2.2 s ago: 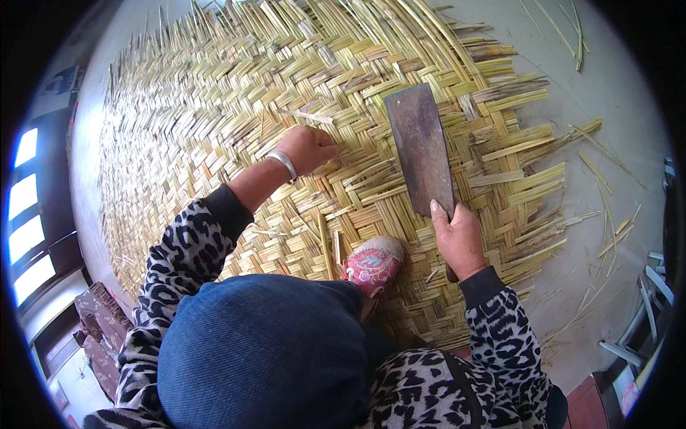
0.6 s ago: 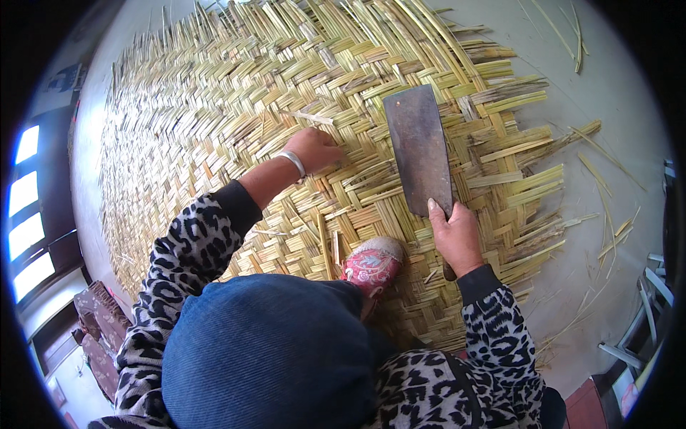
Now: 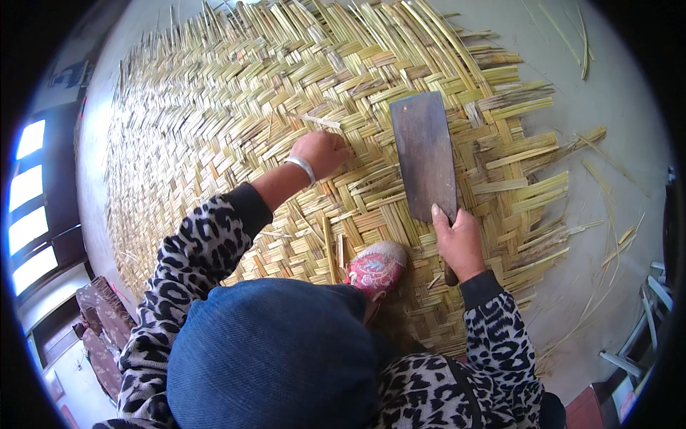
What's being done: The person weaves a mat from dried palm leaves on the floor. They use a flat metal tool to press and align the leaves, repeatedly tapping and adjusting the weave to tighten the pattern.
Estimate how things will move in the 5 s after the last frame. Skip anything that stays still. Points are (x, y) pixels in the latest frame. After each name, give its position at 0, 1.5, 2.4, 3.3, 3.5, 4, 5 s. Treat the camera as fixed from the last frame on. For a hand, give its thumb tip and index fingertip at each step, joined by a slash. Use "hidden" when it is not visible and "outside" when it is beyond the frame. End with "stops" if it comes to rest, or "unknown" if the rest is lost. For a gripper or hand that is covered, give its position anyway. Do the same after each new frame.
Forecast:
rusty metal cleaver: (426, 161) (418, 161) (411, 166) (366, 119) (364, 121) (363, 120) (355, 106)
left hand: (353, 152)/(340, 155) (272, 144)/(255, 129) (268, 133)/(256, 123) (258, 143)/(257, 133) (261, 142)/(256, 134) (266, 141)/(250, 139) (274, 122)/(264, 131)
right hand: (434, 207)/(443, 217) (443, 205)/(447, 204) (447, 213)/(455, 211) (418, 145)/(415, 128) (419, 146)/(415, 132) (421, 148)/(415, 128) (406, 126)/(405, 117)

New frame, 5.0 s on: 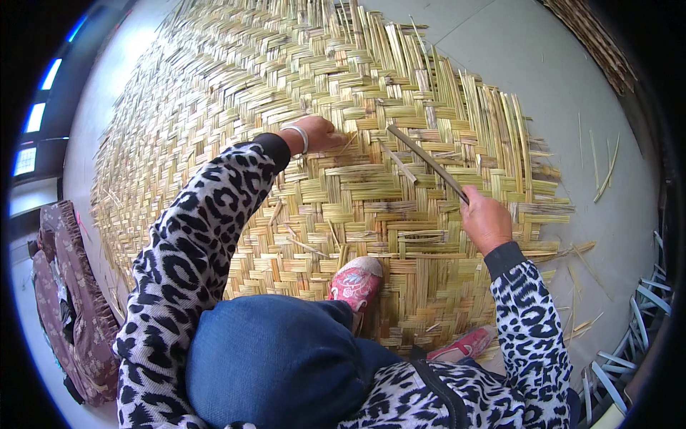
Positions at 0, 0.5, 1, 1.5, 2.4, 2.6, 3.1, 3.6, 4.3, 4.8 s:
rusty metal cleaver: (430, 165) (367, 146) (362, 130) (377, 144) (355, 134) (350, 114) (413, 165) stops
left hand: (345, 139)/(327, 141) (342, 140)/(329, 145) (328, 142)/(318, 149) (333, 139)/(321, 145) (339, 148)/(330, 152) (340, 150)/(330, 155) (344, 142)/(343, 134) (342, 149)/(337, 140) (339, 145)/(327, 150) (336, 150)/(322, 153)
right hand: (465, 202)/(466, 194) (392, 191)/(398, 191) (376, 172)/(384, 183) (382, 183)/(387, 190) (358, 175)/(366, 189) (353, 153)/(361, 166) (418, 205)/(421, 207) stops

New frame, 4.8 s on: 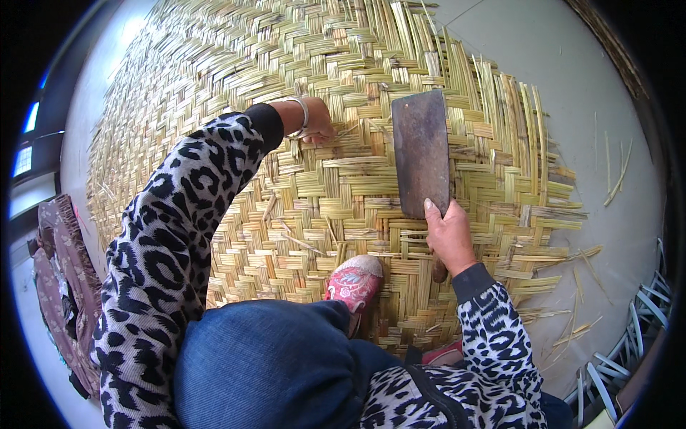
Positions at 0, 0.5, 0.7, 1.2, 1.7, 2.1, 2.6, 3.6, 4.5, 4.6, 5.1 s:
rusty metal cleaver: (421, 158) (424, 159) (425, 158) (426, 159) (423, 159) (501, 257) (497, 287) (540, 249) (536, 136) (531, 140) (520, 143)
left hand: (334, 137)/(319, 140) (346, 134)/(319, 138) (332, 129)/(314, 120) (347, 158)/(324, 123) (354, 170)/(334, 131) (334, 164)/(326, 128) (560, 105)/(557, 70) (521, 89)/(530, 81) (523, 110)/(517, 101) (521, 114)/(515, 106) (560, 125)/(554, 111)
right hand: (427, 204)/(430, 204) (428, 204)/(431, 205) (429, 205)/(432, 207) (429, 205)/(432, 208) (442, 206)/(446, 205) (536, 300)/(535, 284) (511, 318)/(518, 289) (548, 298)/(553, 268) (550, 175)/(560, 161) (545, 177)/(555, 162) (537, 184)/(547, 169)

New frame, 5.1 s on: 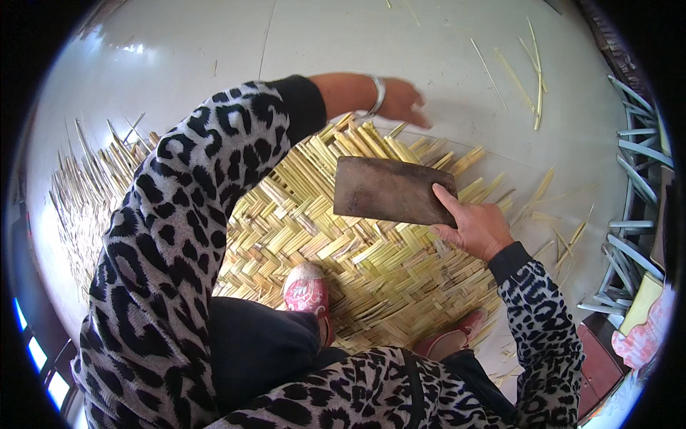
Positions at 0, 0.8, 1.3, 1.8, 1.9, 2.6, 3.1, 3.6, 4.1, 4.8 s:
rusty metal cleaver: (396, 191) (384, 174) (382, 174) (374, 205) (375, 205) (371, 176) (367, 179) (374, 249) (451, 216) (453, 237)
left hand: (427, 127)/(415, 101) (364, 137)/(354, 127) (367, 145)/(356, 140) (396, 133)/(382, 105) (374, 143)/(352, 130) (339, 140)/(332, 133) (438, 49)/(432, 43) (308, 125)/(307, 119) (455, 132)/(444, 133) (482, 197)/(471, 190)
right hand: (433, 228)/(441, 186) (422, 211)/(431, 168) (415, 207)/(425, 163) (411, 237)/(419, 191) (411, 238)/(418, 193) (402, 210)/(413, 164) (400, 214)/(415, 173) (415, 285)/(417, 248) (480, 257)/(480, 233) (472, 278)/(481, 249)

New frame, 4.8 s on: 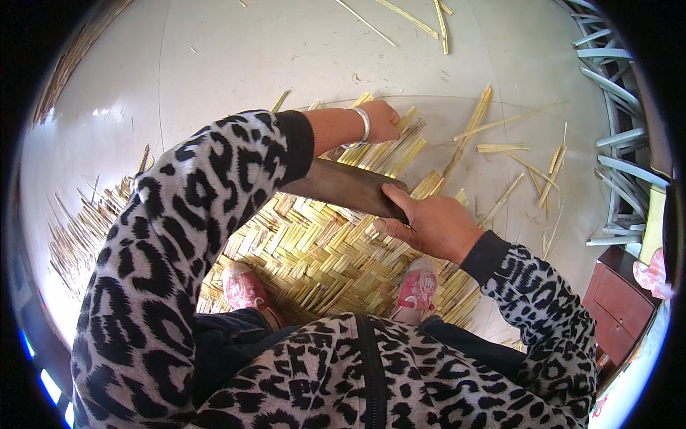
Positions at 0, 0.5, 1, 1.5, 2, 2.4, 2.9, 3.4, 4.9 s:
rusty metal cleaver: (346, 188) (353, 191) (342, 154) (328, 137) (311, 156) (307, 170) (339, 183) (309, 170) (325, 178)
greenish palm leaf strip piece: (403, 121) (396, 136) (306, 10) outside outside hidden hidden hidden hidden
yellow palm leaf strip piece: (361, 101) (361, 101) (361, 101) (361, 101) (359, 105) (370, 104) (371, 144) (333, 5) (333, 5)
left hand: (392, 137)/(379, 134) (390, 150)/(375, 147) (301, 16)/(285, 21) (280, 48)/(269, 63) (353, 113)/(333, 123) (363, 121)/(351, 119) (357, 150)/(350, 147) (368, 83)/(339, 78) (327, 161)/(326, 147)
right hand: (378, 228)/(395, 193) (372, 220)/(390, 187) (391, 180)/(400, 179) (374, 149)/(381, 151) (377, 174)/(381, 169) (374, 193)/(375, 183) stops

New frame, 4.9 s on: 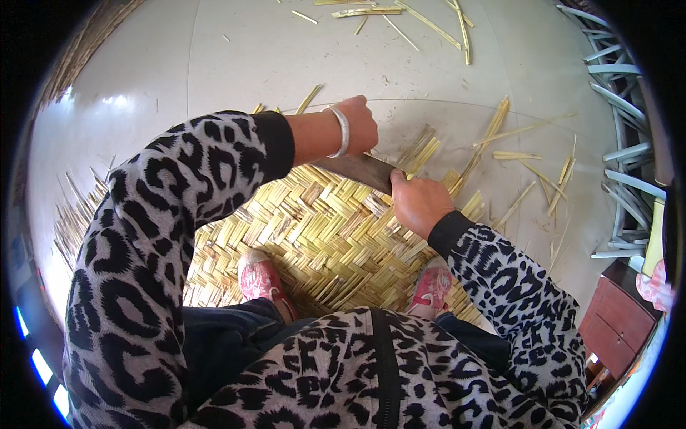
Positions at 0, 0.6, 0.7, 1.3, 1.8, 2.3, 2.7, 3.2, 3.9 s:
rusty metal cleaver: (356, 171) (368, 124) (361, 123) (295, 152) (302, 152) (318, 165) (314, 163) (298, 155) (316, 159)
brownish palm leaf strip piece: hidden hidden hidden (347, 113) (345, 109) (341, 119) (327, 107) hidden hidden
left hand: (358, 155)/(358, 142) (217, 68)/(218, 67) (209, 82)/(209, 84) (342, 113)/(333, 120) (351, 122)/(338, 136) (341, 137)/(329, 144) (329, 117)/(323, 135) (345, 42)/(320, 56) (368, 127)/(350, 128)
right hand: (401, 191)/(402, 182) (410, 147)/(414, 141) (403, 142)/(405, 134) (359, 159)/(357, 158) (356, 162)/(359, 162) (363, 169)/(364, 166) (360, 170)/(360, 166) (364, 171)/(367, 170) (362, 173)/(364, 170)

